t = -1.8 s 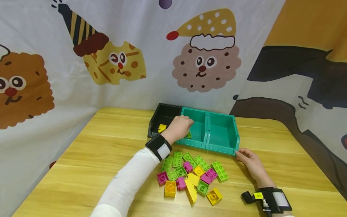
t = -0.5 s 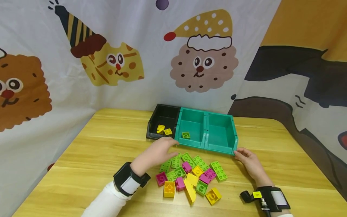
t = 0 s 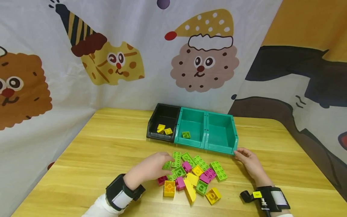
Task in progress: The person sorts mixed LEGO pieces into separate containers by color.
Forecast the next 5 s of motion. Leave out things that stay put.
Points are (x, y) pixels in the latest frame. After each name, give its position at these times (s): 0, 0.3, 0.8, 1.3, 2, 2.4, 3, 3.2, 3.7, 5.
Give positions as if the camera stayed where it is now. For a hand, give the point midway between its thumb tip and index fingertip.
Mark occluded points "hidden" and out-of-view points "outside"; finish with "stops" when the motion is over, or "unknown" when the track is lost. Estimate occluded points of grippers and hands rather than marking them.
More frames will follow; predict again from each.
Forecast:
magenta square brick: (162, 180) (162, 180) (162, 178) (162, 178) (161, 171) (172, 156) (196, 136) (204, 137) (220, 140) hidden
left hand: (175, 169) (172, 173) (168, 179) (167, 182) (167, 172) (178, 157) (203, 137) (211, 138) (223, 140) (224, 148)

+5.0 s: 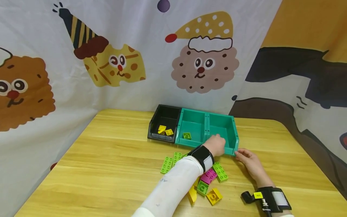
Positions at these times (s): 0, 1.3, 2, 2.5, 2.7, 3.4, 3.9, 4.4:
yellow square brick: (171, 191) (171, 191) (168, 193) (163, 189) (162, 188) (166, 189) (164, 189) (165, 175)
left hand: (225, 149) (232, 164) (205, 160) (188, 150) (183, 153) (173, 183) (164, 193) (167, 176)

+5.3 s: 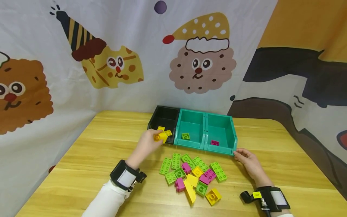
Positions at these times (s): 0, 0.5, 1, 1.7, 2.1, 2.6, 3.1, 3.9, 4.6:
yellow square brick: (161, 137) (164, 126) (164, 124) (169, 125) stops
left hand: (164, 137) (165, 125) (165, 123) (171, 124) (170, 124) (171, 122) (172, 133) (173, 171) (169, 168)

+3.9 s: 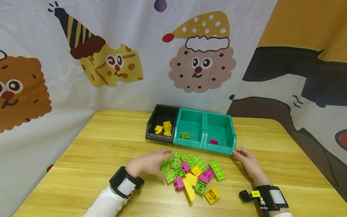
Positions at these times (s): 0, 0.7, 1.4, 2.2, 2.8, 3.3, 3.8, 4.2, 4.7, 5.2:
long green plate: (165, 165) (164, 167) (164, 165) (180, 136) (192, 131) (196, 134) (195, 136) (194, 139) stops
left hand: (172, 170) (169, 168) (167, 167) (185, 136) (195, 130) (198, 133) (199, 134) (199, 137) (199, 133) (196, 134)

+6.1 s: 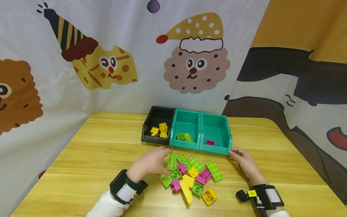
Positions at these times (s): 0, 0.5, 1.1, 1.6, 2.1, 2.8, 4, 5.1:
green square brick: (166, 180) (168, 180) (169, 179) (168, 177) (166, 170) (177, 146) (187, 133) (187, 136)
left hand: (173, 163) (171, 176) (172, 180) (169, 181) (168, 173) (181, 146) (190, 131) (189, 131)

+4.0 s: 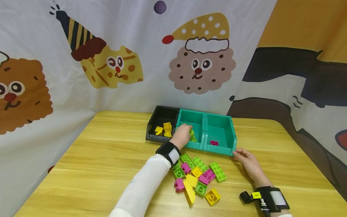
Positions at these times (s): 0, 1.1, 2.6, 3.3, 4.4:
left hand: (194, 131) (193, 131) (185, 166) (184, 181) (174, 182)

